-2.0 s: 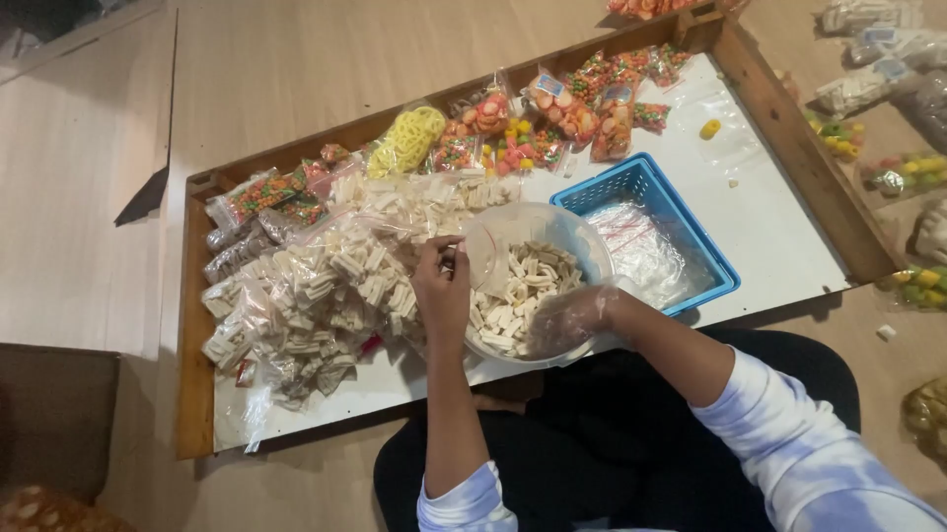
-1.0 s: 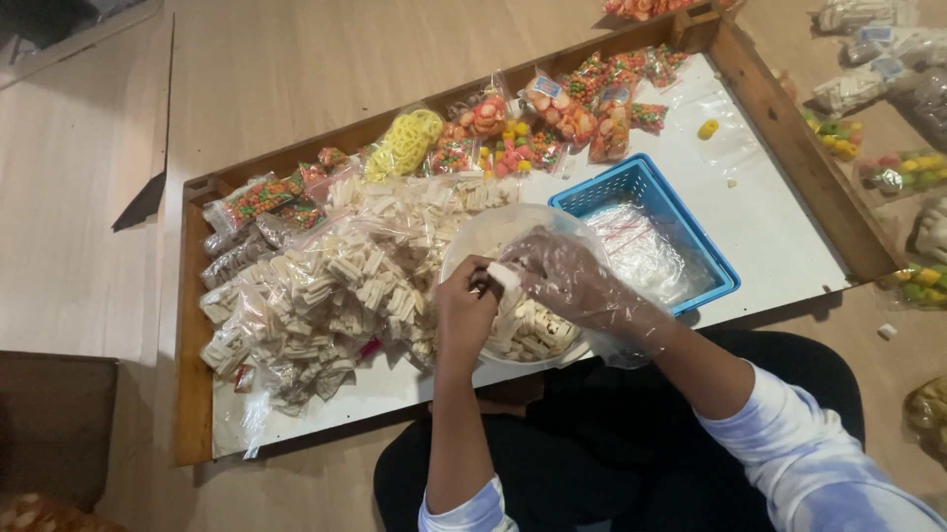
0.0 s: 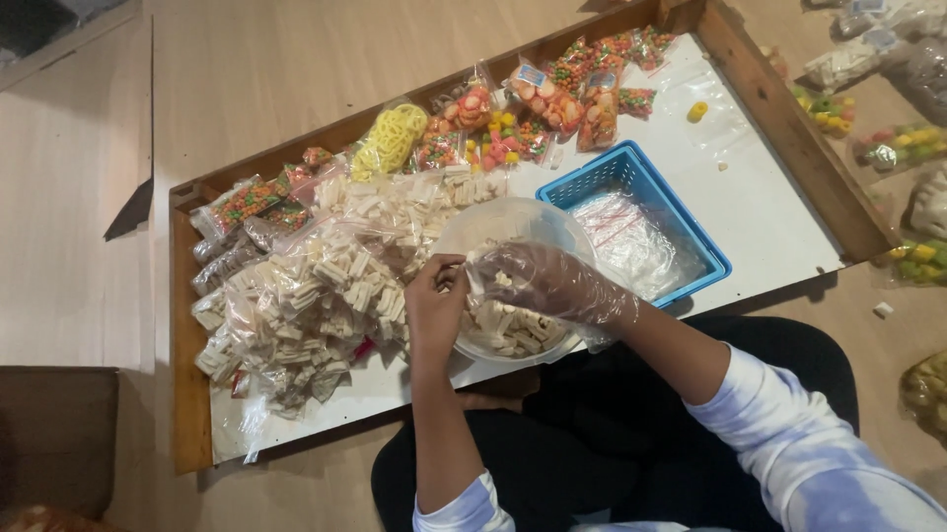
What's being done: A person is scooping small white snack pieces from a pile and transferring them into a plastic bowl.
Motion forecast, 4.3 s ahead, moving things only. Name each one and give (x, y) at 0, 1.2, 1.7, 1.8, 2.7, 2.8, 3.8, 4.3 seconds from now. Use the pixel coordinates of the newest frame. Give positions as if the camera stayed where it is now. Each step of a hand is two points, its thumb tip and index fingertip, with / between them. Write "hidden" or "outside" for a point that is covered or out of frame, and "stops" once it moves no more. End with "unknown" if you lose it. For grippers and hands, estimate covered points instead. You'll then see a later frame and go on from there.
small clear zip bag: (476, 299) (475, 286) (495, 273) (494, 275) (492, 273) (495, 272) (449, 277) (457, 276)
left hand: (460, 273)/(467, 263) (456, 263)/(457, 257) (505, 284)/(493, 250) (502, 274)/(485, 249) (528, 300)/(471, 232) (537, 297)/(468, 233) (477, 278)/(444, 238) (494, 276)/(456, 241)
right hand: (478, 284)/(480, 263) (488, 286)/(490, 297) (506, 256)/(501, 244) (524, 257)/(514, 248) (518, 239)/(518, 235) (519, 251)/(518, 246) (514, 296)/(504, 288) (551, 326)/(543, 327)

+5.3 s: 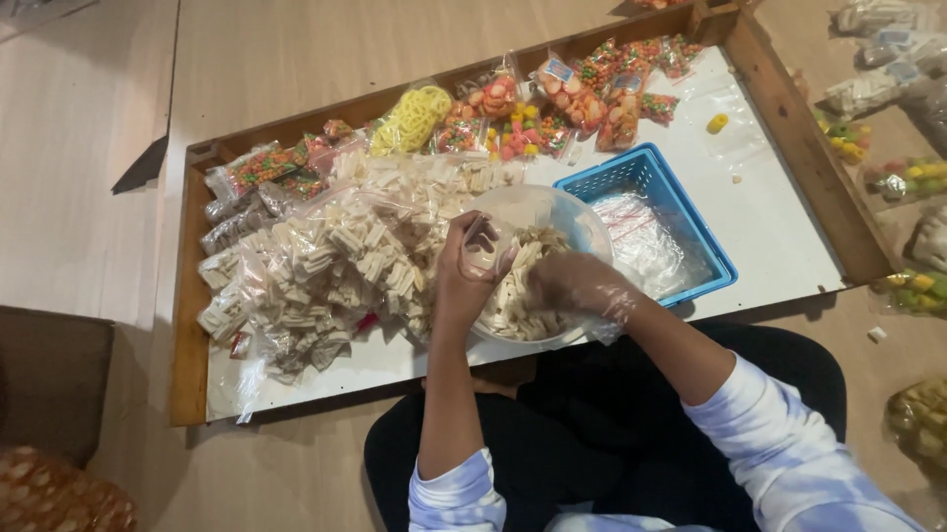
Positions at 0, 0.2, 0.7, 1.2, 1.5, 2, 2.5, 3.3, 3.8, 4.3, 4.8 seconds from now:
small clear zip bag: (485, 251) (488, 250) (508, 258) (512, 259) (505, 257) (450, 259) (457, 252) (486, 248) (506, 263) (482, 261) (505, 263)
handful of white snack pieces: hidden (540, 236) (517, 255) hidden hidden hidden hidden hidden hidden hidden hidden
handful of white snack pieces: hidden hidden hidden hidden hidden hidden hidden (546, 226) (509, 252) hidden hidden
left hand: (515, 250)/(486, 217) (518, 255)/(486, 219) (533, 278)/(507, 223) (543, 283)/(513, 228) (541, 274)/(509, 226) (470, 246)/(443, 218) (487, 246)/(455, 217) (511, 253)/(483, 218) (531, 284)/(516, 233) (517, 267)/(498, 222) (543, 288)/(516, 245)
right hand: (524, 289)/(542, 301) (528, 249)/(527, 243) (532, 241)/(527, 238) (530, 239)/(511, 220) (523, 231)/(507, 211) (514, 331)/(520, 321) (518, 345)/(536, 341) (547, 224)/(538, 212) (502, 254)/(510, 237) (525, 246)/(506, 250) (535, 227)/(529, 238)

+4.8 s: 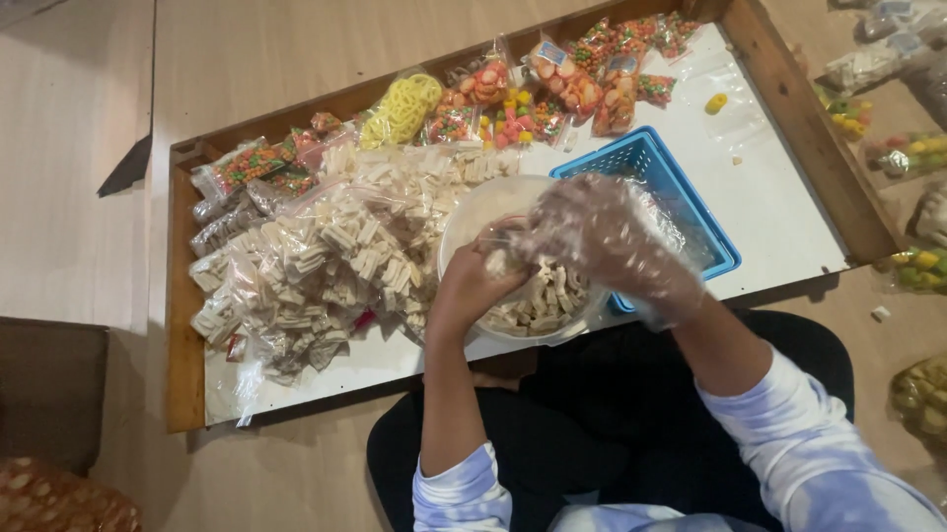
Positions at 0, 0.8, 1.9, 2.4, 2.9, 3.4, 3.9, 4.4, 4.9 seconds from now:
small clear zip bag: (506, 257) (505, 248) (455, 225) (473, 228) (510, 242) (508, 245) (499, 247) (487, 240) (503, 251)
handful of white snack pieces: hidden hidden hidden hidden (544, 189) (511, 228) (501, 232) hidden hidden
left hand: (546, 281)/(517, 237) (540, 276)/(512, 216) (488, 229)/(457, 207) (501, 236)/(471, 206) (536, 273)/(513, 223) (540, 277)/(512, 226) (532, 277)/(510, 219) (524, 265)/(480, 192) (480, 248)/(480, 238)
right hand: (536, 218)/(531, 230) (532, 244)/(527, 257) (514, 317)/(526, 295) (523, 309)/(523, 292) (517, 192)/(516, 182) (520, 219)/(499, 196) (524, 221)/(509, 204) (504, 235)/(494, 219) (538, 243)/(530, 235)

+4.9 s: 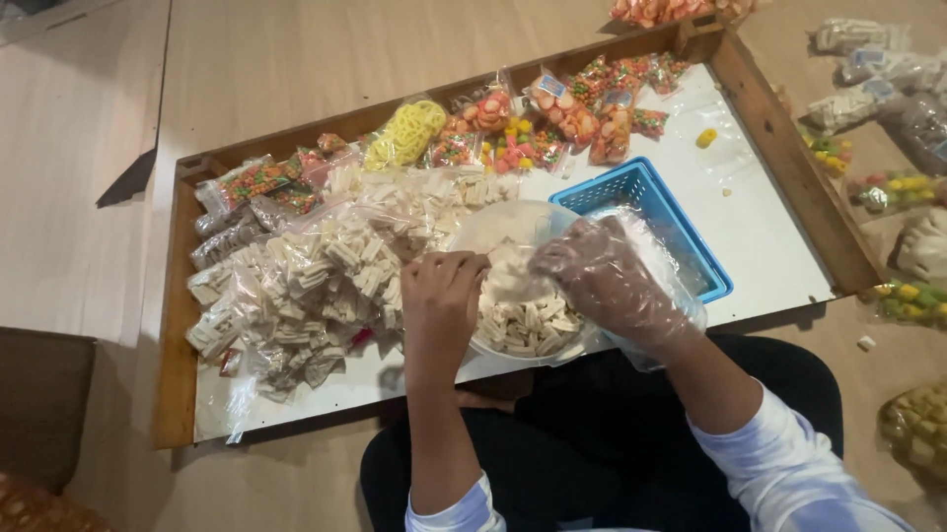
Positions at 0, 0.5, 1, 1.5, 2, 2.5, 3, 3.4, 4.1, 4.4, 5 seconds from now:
small clear zip bag: (511, 276) (528, 278) (524, 280) (523, 290) (521, 285) (510, 264) (398, 237) (378, 246) (410, 253) (409, 248) (402, 239)
left hand: (487, 273)/(487, 263) (496, 275)/(497, 270) (526, 294)/(495, 253) (515, 268)/(512, 266) (520, 274)/(513, 266) (527, 275)/(506, 247) (429, 236)/(366, 251) (414, 246)/(354, 239) (398, 261)/(393, 253) (376, 251)/(381, 247) (424, 264)/(424, 249)
right hand: (546, 269)/(539, 262) (562, 260)/(557, 262) (548, 258)/(535, 269) (533, 257)/(536, 255) (529, 257)/(530, 256) (560, 228)/(562, 208) (589, 217)/(598, 193) (671, 202)/(695, 172) (766, 190)/(794, 175) (764, 193)/(785, 176) (732, 201)/(746, 185)

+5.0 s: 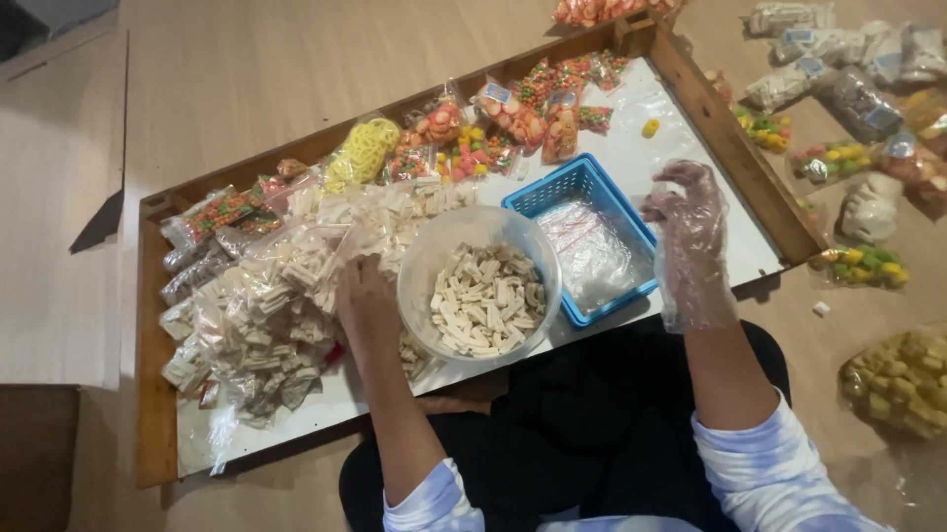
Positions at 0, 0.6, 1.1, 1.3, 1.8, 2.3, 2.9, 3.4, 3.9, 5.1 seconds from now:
small clear zip bag: (355, 254) (397, 259) hidden hidden hidden hidden hidden hidden hidden hidden
small clear zip bag: hidden (607, 240) (592, 246) (589, 252) (603, 231) (478, 240) (454, 281) (443, 264) (468, 285) (476, 271)
left hand: (380, 276)/(378, 261) (635, 322)/(637, 305) (575, 237)/(572, 230) (574, 244)/(565, 223) (620, 242)/(621, 238) (523, 293)/(513, 300) (496, 331)/(484, 325) (473, 313)/(406, 256) (424, 291)/(429, 295) (512, 289)/(464, 246)
right hand: (653, 190)/(662, 173) (712, 161)/(724, 148) (722, 154)/(726, 141) (722, 148)/(725, 140) (710, 157)/(712, 146) (641, 198)/(638, 182) (473, 300)/(479, 295) (466, 262)/(469, 271) (508, 254)/(508, 264) (470, 290)/(478, 279)

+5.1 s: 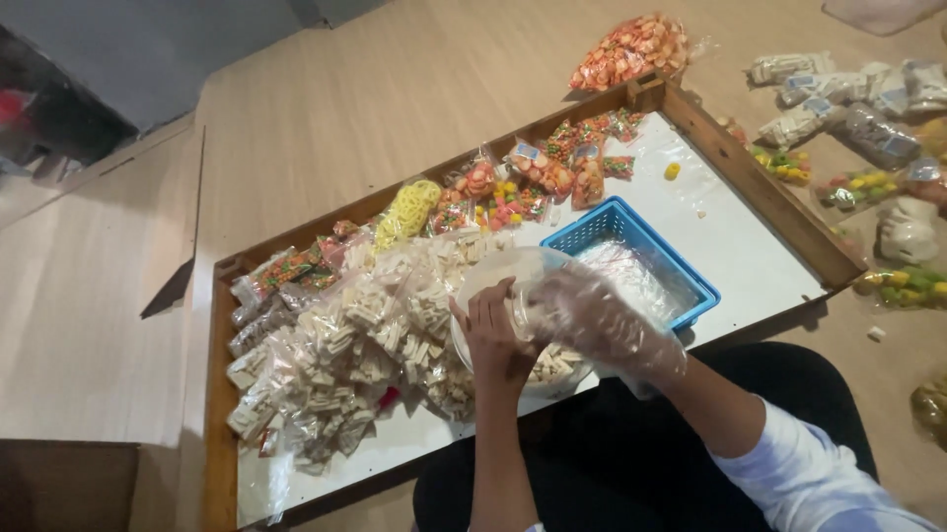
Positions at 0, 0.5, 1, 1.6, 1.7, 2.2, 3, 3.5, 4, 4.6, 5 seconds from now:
small clear zip bag: (525, 303) (522, 327) (491, 315) (501, 315) (499, 316) (485, 313) (499, 315) (493, 315) (474, 322) (484, 316) (484, 316)
handful of white snack pieces: hidden hidden hidden hidden hidden (533, 340) (497, 303) hidden hidden hidden hidden
left hand: (561, 317)/(514, 280) (540, 333)/(516, 302) (531, 334)/(474, 281) (528, 326)/(487, 285) (524, 324)/(482, 288) (501, 314)/(466, 288) (520, 332)/(482, 287) (516, 327)/(480, 288) (501, 317)/(455, 290) (506, 311)/(467, 285) (508, 312)/(468, 286)
right hand: (522, 319)/(528, 310) (540, 294)/(536, 306) (542, 374)/(539, 361) (558, 381)/(548, 387) (563, 378)/(553, 383) (518, 372)/(532, 356) (520, 287)/(492, 276) (527, 271)/(509, 248) (500, 321)/(505, 321) (511, 335)/(515, 331) (520, 342)/(523, 334)

